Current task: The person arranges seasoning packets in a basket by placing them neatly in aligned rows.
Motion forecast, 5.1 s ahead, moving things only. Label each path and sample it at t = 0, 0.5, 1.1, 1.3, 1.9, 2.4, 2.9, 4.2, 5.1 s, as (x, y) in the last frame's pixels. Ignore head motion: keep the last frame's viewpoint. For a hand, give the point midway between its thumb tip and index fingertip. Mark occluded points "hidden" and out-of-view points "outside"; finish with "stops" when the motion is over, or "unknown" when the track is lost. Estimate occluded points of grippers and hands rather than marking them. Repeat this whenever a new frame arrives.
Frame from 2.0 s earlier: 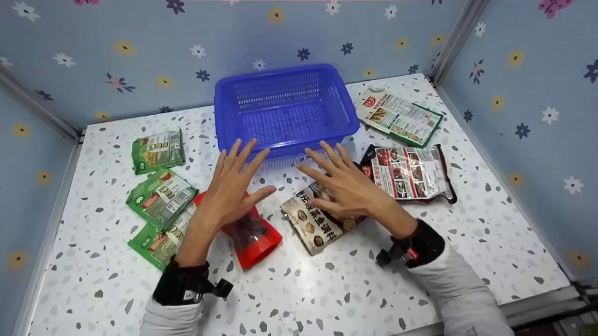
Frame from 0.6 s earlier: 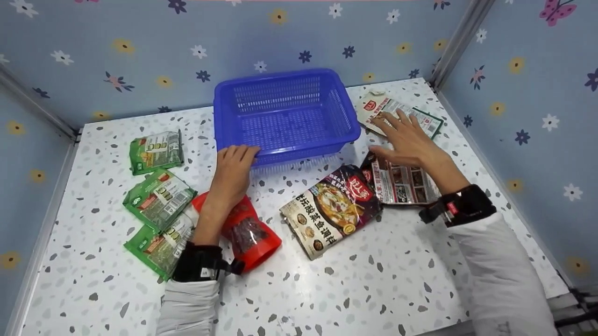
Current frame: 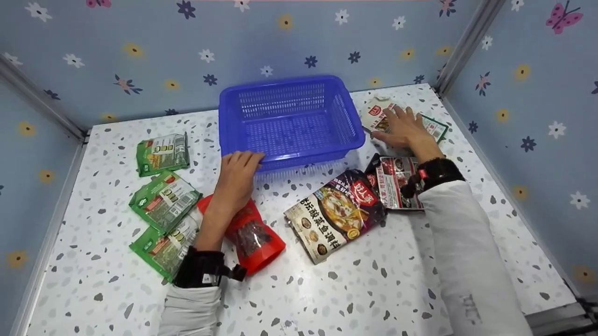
white and green mushroom soup packet: (404, 123) (403, 122) (402, 123) (402, 123) (409, 119) (416, 100) (438, 96) (354, 69) (335, 85)
right hand: (372, 117) (373, 121) (377, 125) (383, 124) (395, 123) (417, 106) (440, 106) (353, 72) (333, 88)

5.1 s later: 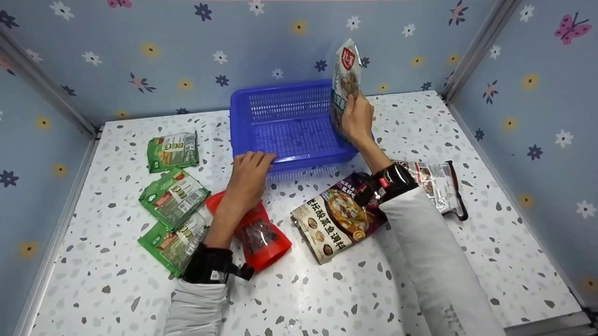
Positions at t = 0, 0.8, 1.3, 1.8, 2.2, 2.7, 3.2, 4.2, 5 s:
white and green mushroom soup packet: (346, 89) (350, 96) (348, 98) (351, 99) (355, 98) stops
right hand: (342, 91) (346, 105) (346, 106) (346, 107) (347, 102) (350, 98) (354, 96) (370, 99) (350, 166)

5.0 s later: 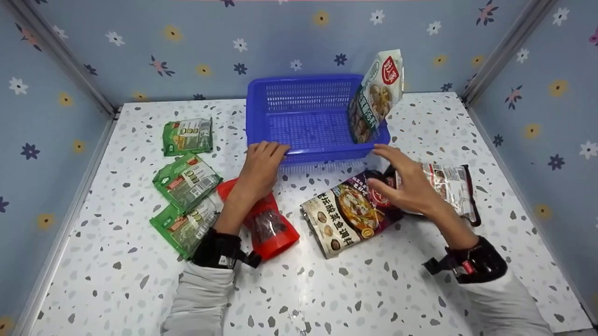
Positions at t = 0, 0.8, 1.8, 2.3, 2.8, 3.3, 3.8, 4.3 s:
purple and cream fish seasoning packet: (350, 213) (351, 213) (352, 219) (352, 220) (351, 216) (346, 195) (341, 178) (343, 179)
left hand: (282, 148) (282, 148) (282, 148) (282, 148) (281, 148) (282, 147) (281, 148) (276, 129)
right hand: (364, 162) (325, 191) (335, 190) (336, 188) (340, 184) (342, 172) (345, 154) (346, 156)

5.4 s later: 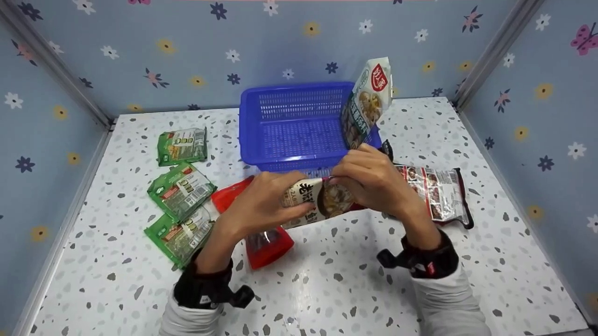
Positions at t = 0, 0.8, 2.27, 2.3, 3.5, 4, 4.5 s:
purple and cream fish seasoning packet: (322, 198) (323, 179) (334, 139) (334, 139) (347, 134) (379, 114) (390, 109)
left hand: (306, 192) (295, 176) (289, 159) (289, 159) (284, 147) (278, 146) (278, 154)
right hand: (325, 176) (332, 149) (358, 127) (357, 127) (370, 118) (406, 103) (423, 101)

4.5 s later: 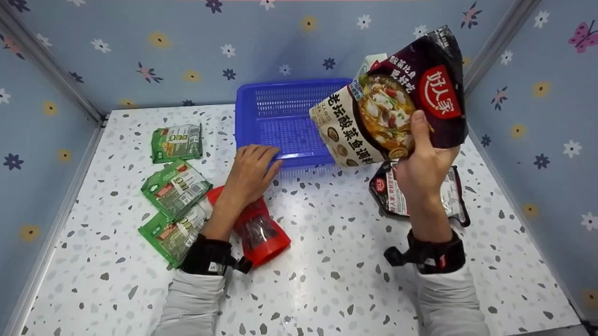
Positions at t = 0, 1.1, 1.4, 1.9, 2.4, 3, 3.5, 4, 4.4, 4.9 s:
purple and cream fish seasoning packet: (389, 106) (353, 79) (342, 83) (345, 93) (343, 96) (344, 97) (345, 96) (344, 96) (343, 98) (348, 102)
right hand: (423, 99) (368, 61) (353, 67) (353, 80) (343, 92) (338, 97) (335, 91) (336, 83) (343, 93) (366, 117)

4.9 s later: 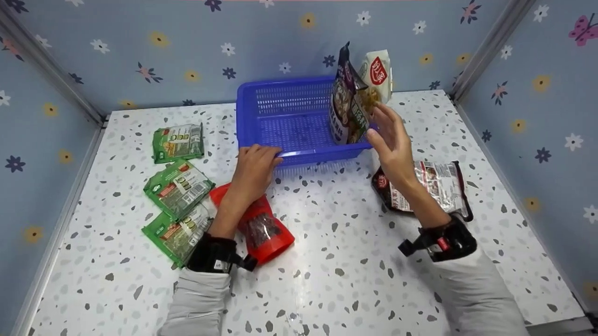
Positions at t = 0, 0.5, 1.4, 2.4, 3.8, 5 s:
black and red seasoning packet: (422, 187) (422, 187) (421, 187) (423, 190) (376, 186) (339, 119)
right hand: (368, 114) (386, 150) (397, 162) (406, 163) (376, 157) (362, 107)

